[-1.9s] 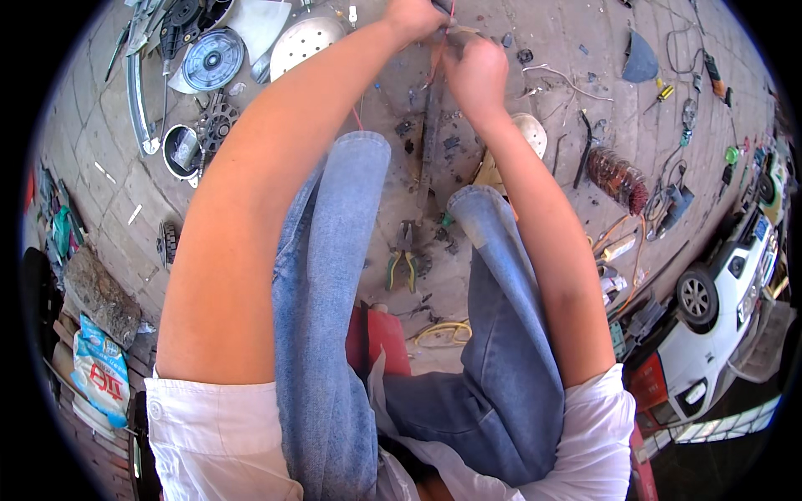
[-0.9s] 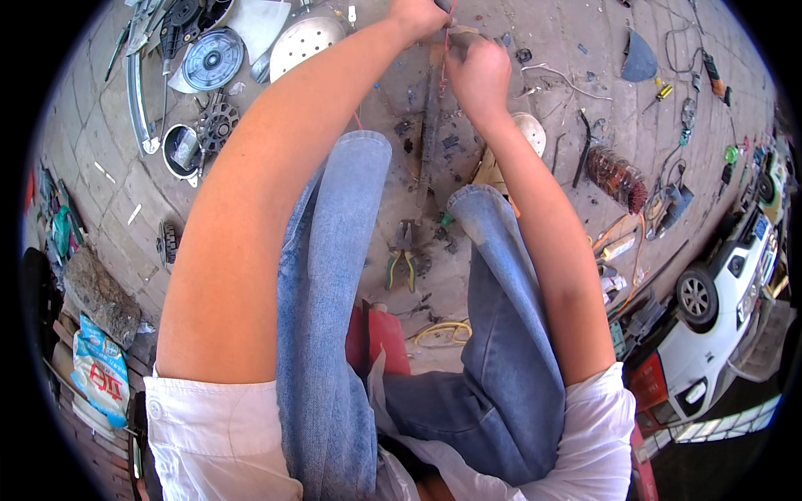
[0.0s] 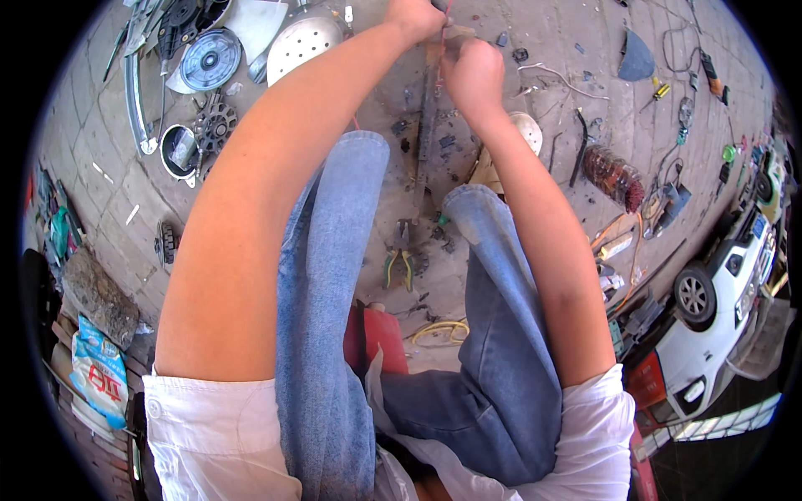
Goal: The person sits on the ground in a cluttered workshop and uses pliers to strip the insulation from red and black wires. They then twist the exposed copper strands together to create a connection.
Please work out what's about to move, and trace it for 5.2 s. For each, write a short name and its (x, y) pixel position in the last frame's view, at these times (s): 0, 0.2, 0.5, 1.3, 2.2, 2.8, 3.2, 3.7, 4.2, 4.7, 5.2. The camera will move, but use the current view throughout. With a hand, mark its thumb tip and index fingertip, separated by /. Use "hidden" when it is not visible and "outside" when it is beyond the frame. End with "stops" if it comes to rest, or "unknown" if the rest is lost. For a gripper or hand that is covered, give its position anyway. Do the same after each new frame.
small dark knife: (452, 46) (453, 49) (449, 64) (456, 46) (453, 41) (455, 41) stops
right hand: (443, 57)/(453, 60) (445, 58)/(455, 63) (440, 69)/(451, 74) (452, 56)/(454, 48) (443, 50)/(447, 41) (455, 49)/(452, 43) (448, 47)/(450, 45) (438, 53)/(457, 63) (444, 56)/(458, 63) (448, 52)/(453, 48) (455, 52)/(456, 42)

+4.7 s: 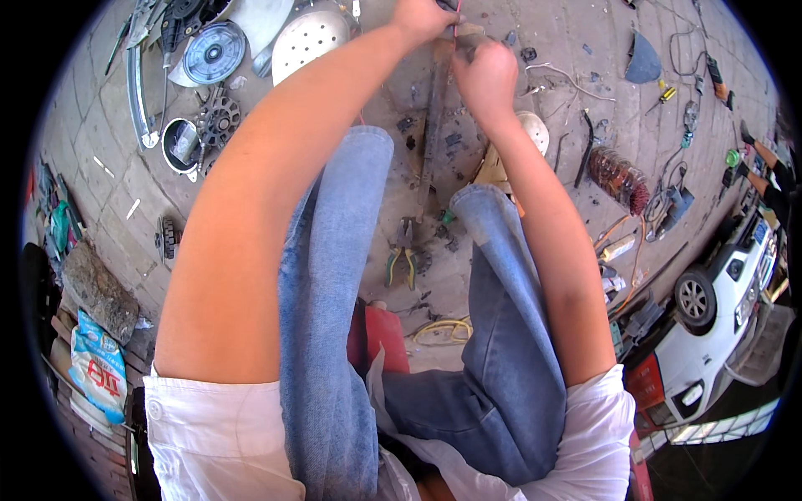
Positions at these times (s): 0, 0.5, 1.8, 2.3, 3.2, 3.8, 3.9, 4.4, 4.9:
red insulated wire: (457, 19) (458, 22) (455, 21) (456, 22) (447, 31) (421, 83) (411, 78) (424, 83) (416, 81)
small dark knife: (464, 46) (466, 43) (464, 53) (462, 54) (466, 96) (455, 101) stops
left hand: (457, 18)/(449, 10) (458, 18)/(450, 9) (456, 18)/(446, 11) (456, 17)/(445, 10) (456, 19)/(435, 12) (424, 88)/(423, 76) (412, 85)/(411, 76) (426, 91)/(426, 83) (418, 85)/(417, 78)
right hand: (456, 50)/(462, 46) (463, 50)/(464, 40) (454, 56)/(468, 60) (449, 55)/(469, 64) (458, 106)/(470, 103) (598, 307)/(600, 300) (593, 309)/(592, 302) (545, 286)/(547, 280) (554, 281)/(557, 273)

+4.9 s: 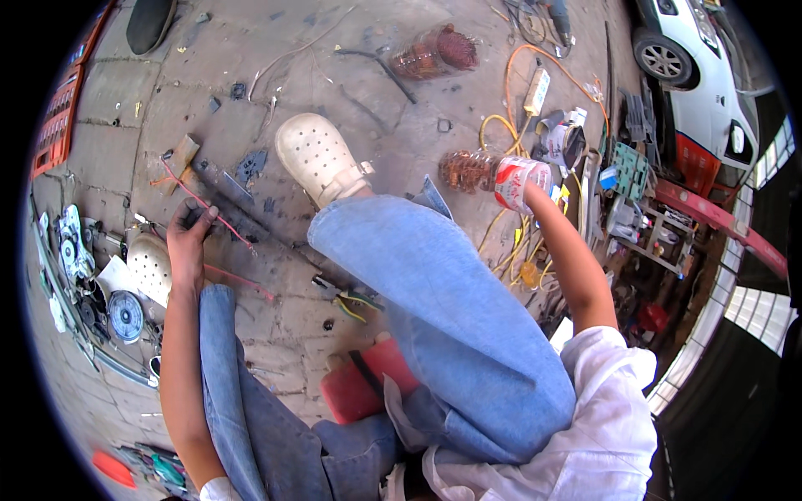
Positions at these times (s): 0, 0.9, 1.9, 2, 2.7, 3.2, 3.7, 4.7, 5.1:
red insulated wire: (208, 208) (215, 194) (240, 195) (244, 190) (187, 159) (177, 145) (180, 138) stops
small dark knife: (237, 185) (237, 185) (237, 185) (237, 185) (237, 185) (242, 179) (208, 158) (199, 144) (196, 153)
small bundle of copper wire: hidden (292, 38) (232, 86) (232, 86) hidden hidden hidden hidden hidden
left hand: (211, 209)/(207, 203) (220, 200)/(217, 197) (250, 205)/(246, 197) (252, 209)/(253, 200) (188, 162)/(191, 156) (176, 144)/(179, 146) (176, 140)/(179, 142) (178, 138)/(182, 136) (177, 137)/(180, 136)
right hand: (497, 186)/(495, 175) (310, 44)/(314, 41) (219, 166)/(221, 166) (224, 154)/(227, 151) (246, 154)/(253, 145) (259, 184)/(261, 167) (221, 157)/(216, 143) (218, 137)/(219, 125) (209, 149)/(207, 137)

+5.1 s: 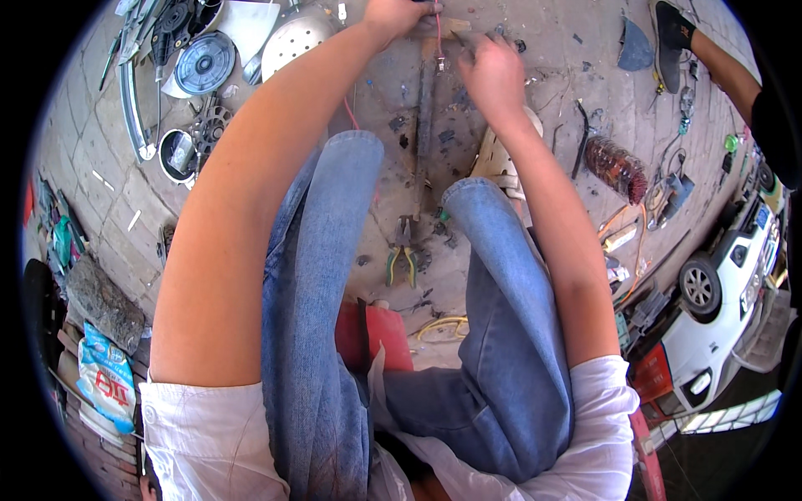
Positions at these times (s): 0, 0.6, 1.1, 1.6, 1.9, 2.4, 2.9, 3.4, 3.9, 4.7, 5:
small dark knife: (462, 43) (450, 38) (447, 36) (450, 40) (450, 42) (450, 43) (446, 59) (450, 55) (448, 44) (451, 54) (463, 41)
right hand: (464, 51)/(470, 42) (452, 45)/(448, 27) (447, 46)/(448, 31) (448, 50)/(462, 51) (445, 51)/(463, 54) (443, 52)/(461, 57) (443, 65)/(453, 64) (447, 60)/(456, 54) (446, 51)/(456, 47) (444, 65)/(454, 57) (458, 47)/(461, 35)

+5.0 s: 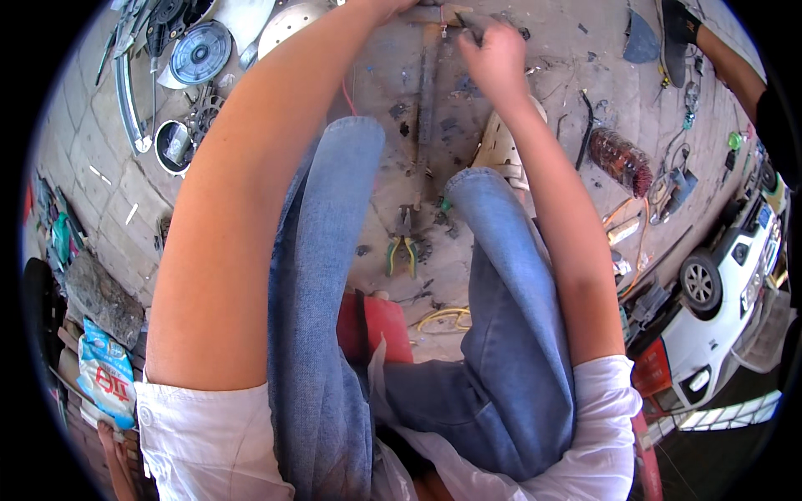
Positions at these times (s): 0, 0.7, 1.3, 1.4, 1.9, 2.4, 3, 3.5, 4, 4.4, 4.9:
small dark knife: (469, 28) (458, 22) (456, 23) (455, 22) (454, 23) (455, 31) (453, 28) (453, 35) (453, 32) (451, 37) (449, 40)
left hand: outside outside outside outside outside outside outside outside outside (412, 15)/(416, 6) (422, 8)/(430, 2)
right hand: (463, 34)/(467, 22) (459, 26)/(455, 7) (454, 24)/(454, 20) (452, 25)/(453, 21) (454, 29)/(450, 19) (450, 43)/(464, 39) (451, 31)/(456, 31) (444, 41)/(452, 38) (445, 37)/(454, 34) (450, 42)/(448, 27) (445, 48)/(446, 27)

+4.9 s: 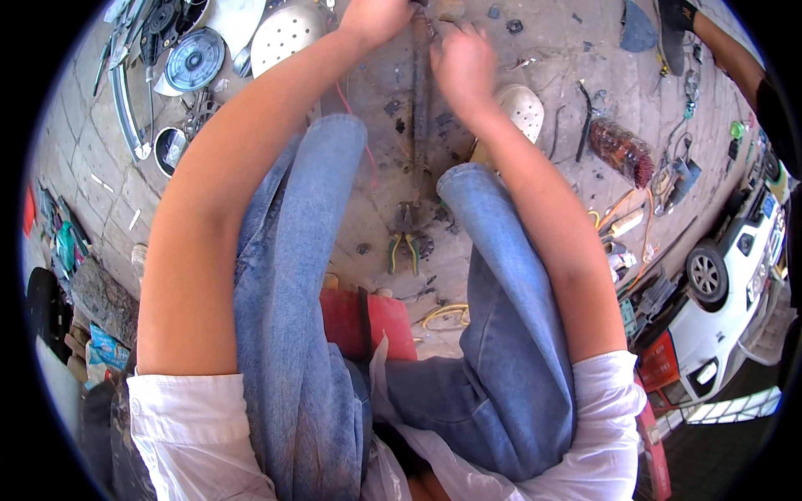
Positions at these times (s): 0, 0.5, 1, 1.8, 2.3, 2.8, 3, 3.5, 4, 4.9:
red insulated wire: (424, 15) (426, 12) (429, 16) (445, 50) (517, 93) (523, 96) (521, 74) (623, 271) outside outside
small dark knife: (439, 35) (439, 38) (442, 36) hidden hidden hidden (454, 54) (454, 54) (454, 54) hidden
left hand: (410, 5)/outside (409, 4)/outside (410, 2)/outside (421, 38)/(436, 29) (483, 96)/(490, 85) (490, 100)/(490, 81) (458, 91)/(459, 77) (448, 403)/(450, 362) outside outside
right hand: (435, 43)/(435, 22) (440, 55)/(439, 37) (443, 44)/(443, 22) (449, 69)/(448, 60) (549, 122)/(510, 110) (531, 112)/(535, 87) (596, 113)/(589, 102) (635, 281)/(662, 245) outside outside

